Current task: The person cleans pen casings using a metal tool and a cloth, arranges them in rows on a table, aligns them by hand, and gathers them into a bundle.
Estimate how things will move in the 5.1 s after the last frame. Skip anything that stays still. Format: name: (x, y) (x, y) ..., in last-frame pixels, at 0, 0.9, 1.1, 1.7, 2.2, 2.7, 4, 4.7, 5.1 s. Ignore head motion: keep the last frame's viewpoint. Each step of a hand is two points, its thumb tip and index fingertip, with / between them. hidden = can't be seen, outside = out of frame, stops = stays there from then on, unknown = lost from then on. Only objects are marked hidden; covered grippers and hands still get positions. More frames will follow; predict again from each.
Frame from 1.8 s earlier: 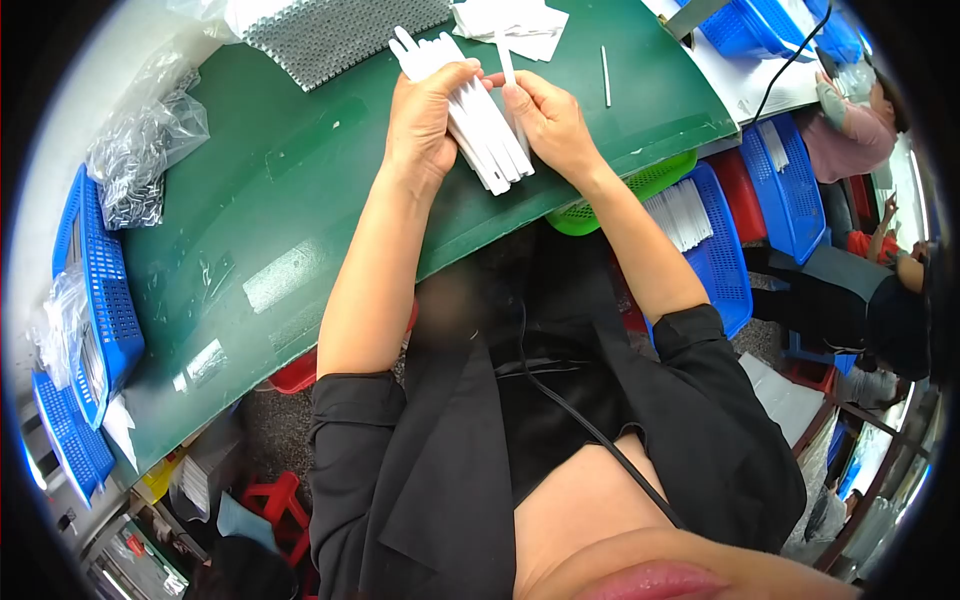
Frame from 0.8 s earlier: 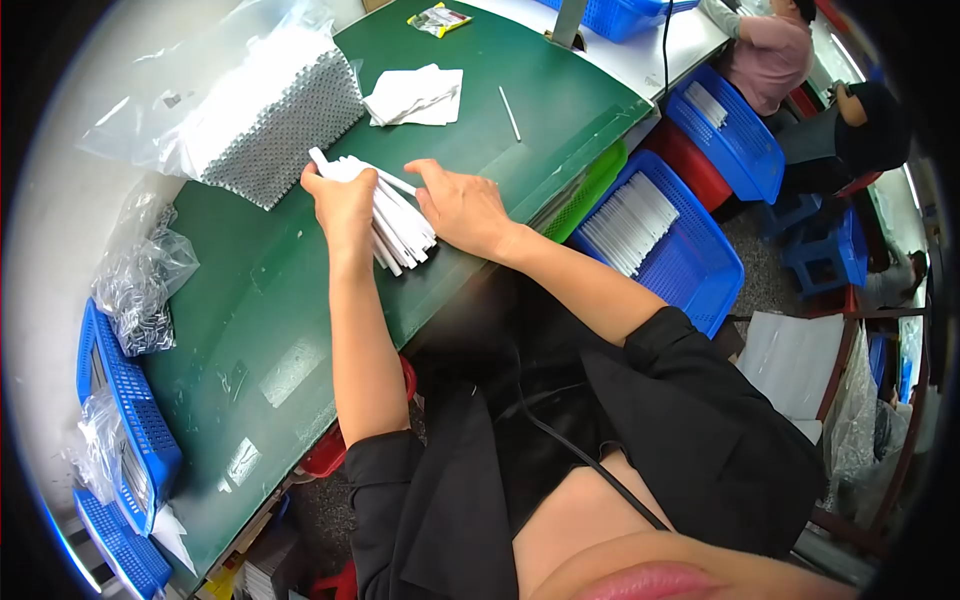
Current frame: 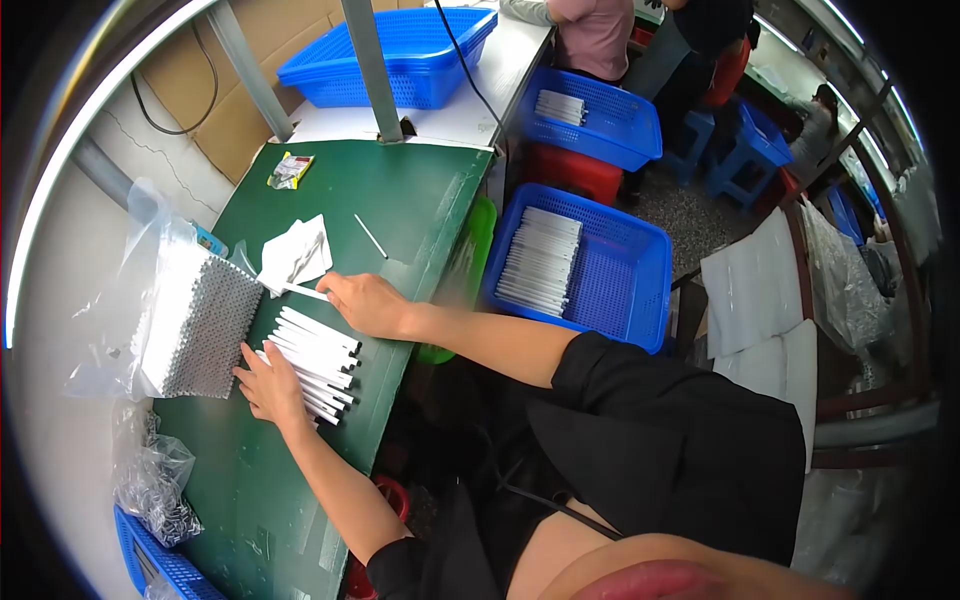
bunch of white pen casings: (315, 361) (288, 399) stops
single white pen casing: (309, 292) (273, 330) (249, 348) (249, 354) stops
thin metal tool: (370, 235) (370, 235) (375, 234) (387, 231) (375, 288) (331, 306) (281, 350) (279, 354) (277, 361)
left hand: (266, 343)/(241, 346) (252, 320)/(275, 318) (229, 342)/(249, 332) (224, 349)/(245, 331) stops
right hand: (331, 297)/(325, 289) (324, 319)/(320, 322) (343, 246)/(349, 236) (378, 222)/(379, 211) (373, 262)/(364, 263) (311, 323)/(307, 324) (270, 370)/(273, 365) (271, 374)/(274, 370) (270, 379)/(274, 373)

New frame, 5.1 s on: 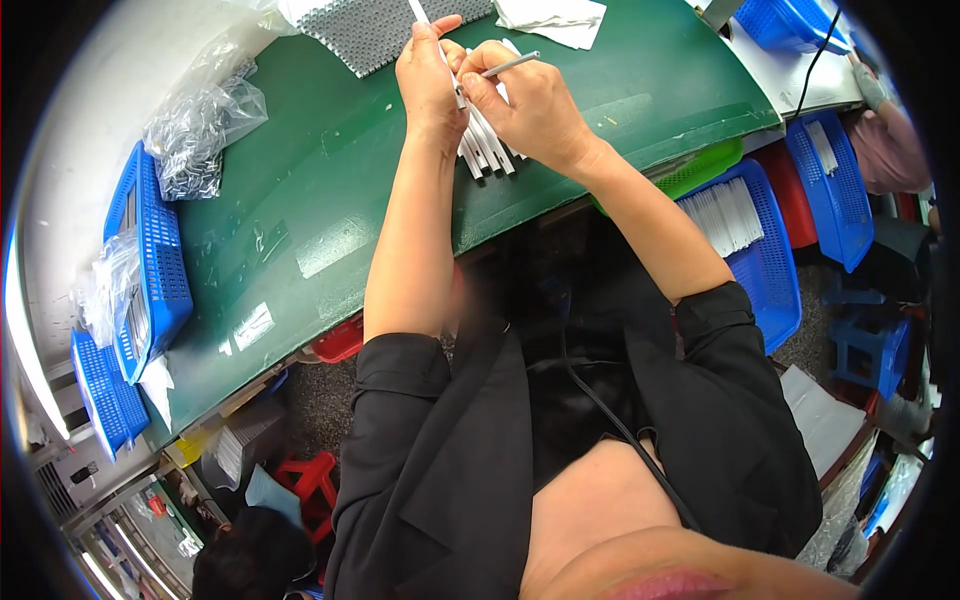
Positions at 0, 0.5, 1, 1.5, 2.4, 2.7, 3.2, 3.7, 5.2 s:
bunch of white pen casings: (480, 136) (480, 136) (480, 136) (480, 136) (480, 136) (480, 136) (419, 127) (406, 127) (478, 148)
single white pen casing: (439, 51) (442, 52) (439, 53) (441, 54) (406, 120) hidden hidden hidden hidden
thin metal tool: (502, 67) (512, 67) (590, 36) (599, 53) (604, 43) (607, 46) stops
left hand: (412, 23)/(458, 23) (418, 25)/(459, 24) (411, 23)/(454, 12) (409, 23)/(453, 11) (405, 97)/(386, 92) (409, 103)/(398, 103) (515, 125)/(489, 87) (436, 146)/(409, 104) (517, 227)/(489, 145)
right hand: (464, 79)/(471, 78) (466, 79)/(471, 78) (579, 29)/(576, 18) (612, 40)/(593, 26) (593, 48)/(600, 32) (604, 37)/(598, 28) (492, 127)/(469, 70) (532, 120)/(507, 73) (537, 211)/(505, 123)

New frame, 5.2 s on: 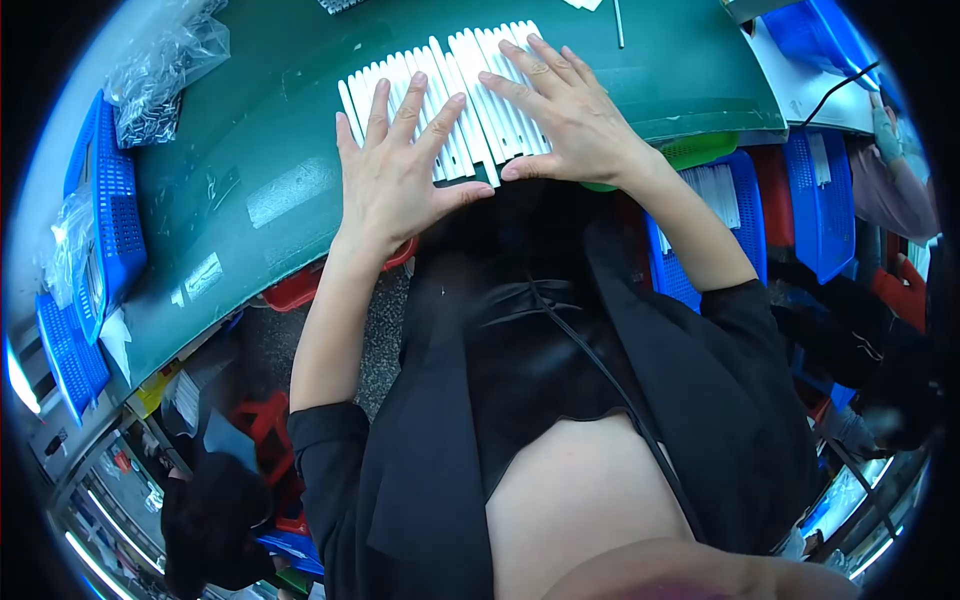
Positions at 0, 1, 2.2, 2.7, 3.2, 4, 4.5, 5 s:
bunch of white pen casings: (447, 102) (459, 100) (423, 106) (440, 97) (448, 91) (432, 102) (447, 98) (445, 99)
left hand: (482, 187)/(462, 97) (453, 176)/(428, 104) (417, 224)/(413, 151) (460, 210)/(450, 122) (480, 204)/(476, 117) (421, 214)/(413, 144) (468, 206)/(460, 126) (464, 206)/(462, 135)
right hand: (505, 172)/(483, 76) (515, 159)/(522, 70) (518, 77)/(520, 42) stops

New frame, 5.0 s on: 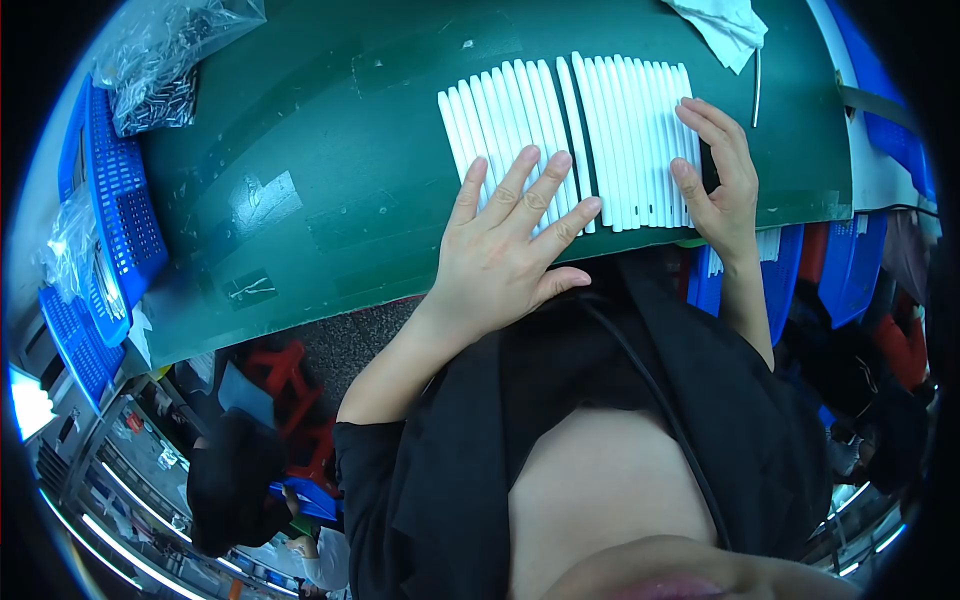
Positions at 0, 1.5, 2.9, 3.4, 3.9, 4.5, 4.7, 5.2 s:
bunch of white pen casings: (573, 144) (549, 149) (635, 124) (632, 127) (629, 129) (624, 128) (601, 137) (597, 152)
white cloth: (722, 26) (722, 26) (722, 26) (722, 26) (722, 26) (677, 94) (659, 121) (617, 108)
left hand: (583, 280)/(594, 205) (552, 275)/(551, 199) (674, 298)/(710, 214) unknown
right hand: (673, 157)/(681, 113) (670, 156)/(677, 114) (728, 147)/(719, 117) (722, 144)/(715, 116) (771, 95)/(768, 71) (725, 15)/outside (702, 135)/(670, 118) (660, 123)/(620, 109)

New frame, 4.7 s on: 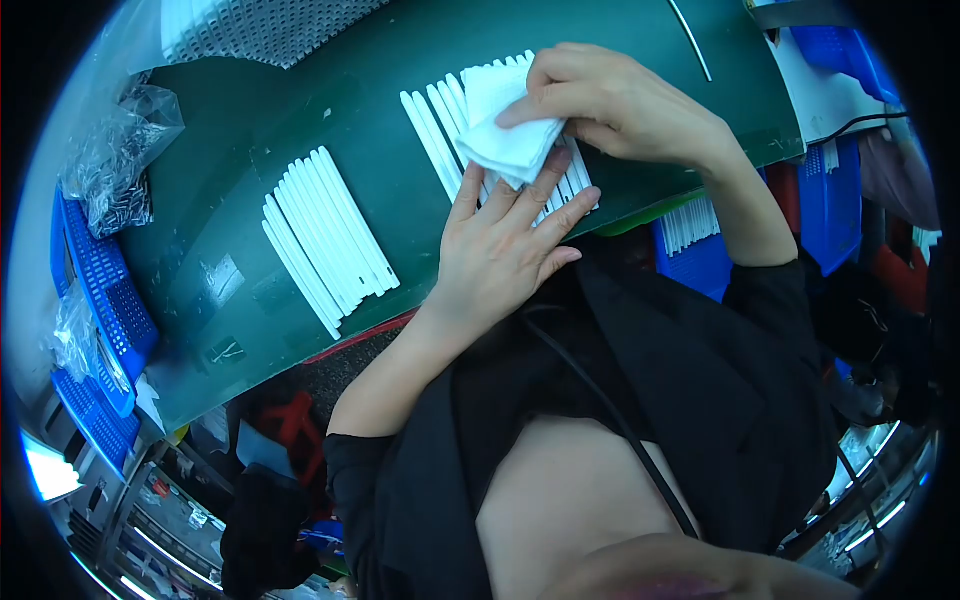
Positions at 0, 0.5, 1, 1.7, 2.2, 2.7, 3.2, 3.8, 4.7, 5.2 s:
bunch of white pen casings: (465, 157) (466, 173) (481, 140) (417, 184) (405, 190) (372, 200) (377, 203) (387, 196) (420, 190) (424, 183)
white cloth: (507, 123) (469, 124) (542, 57) outside stops
left hand: (574, 257)/(595, 196) (575, 255)/(596, 194) (570, 262)/(594, 199) (499, 284)/(511, 215) (589, 274)/(620, 200) (483, 286)/(470, 208) (379, 298)/(322, 251) (426, 303)/(388, 237) (396, 297)/(341, 240) (451, 287)/(422, 209)
right hand: (561, 118)/(508, 117) (516, 123)/(463, 126) outside (503, 3)/outside (505, 2)/outside (506, 6)/outside (482, 82)/(462, 40) (484, 305)/(435, 239) (479, 284)/(423, 225) (485, 279)/(441, 203)

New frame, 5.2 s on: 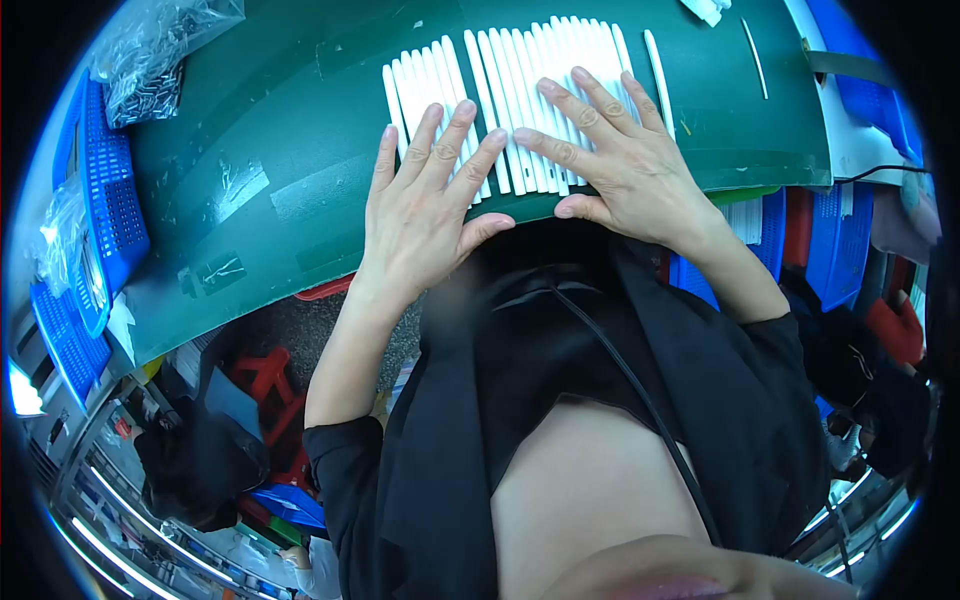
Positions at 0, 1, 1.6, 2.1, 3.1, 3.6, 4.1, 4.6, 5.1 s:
bunch of white pen casings: (510, 109) (595, 112) (603, 129) (593, 113) (586, 123) (573, 110) (551, 113) (534, 118) (523, 125)
left hand: (509, 223)/(501, 134) (517, 219)/(506, 153) (517, 163)/(495, 100) (528, 141)/(497, 63) (577, 127)/(572, 58) (576, 141)/(569, 68) (692, 139)/(701, 86) (489, 174)/(473, 90) (530, 202)/(502, 102)
right hand: (551, 218)/(522, 133) (724, 152)/(706, 89) (710, 108)/(712, 82) (711, 111)/(713, 89) (725, 106)/(716, 89) (742, 111)/(730, 96) (764, 122)/(745, 111) (723, 111)/(724, 96) (567, 188)/(575, 88)

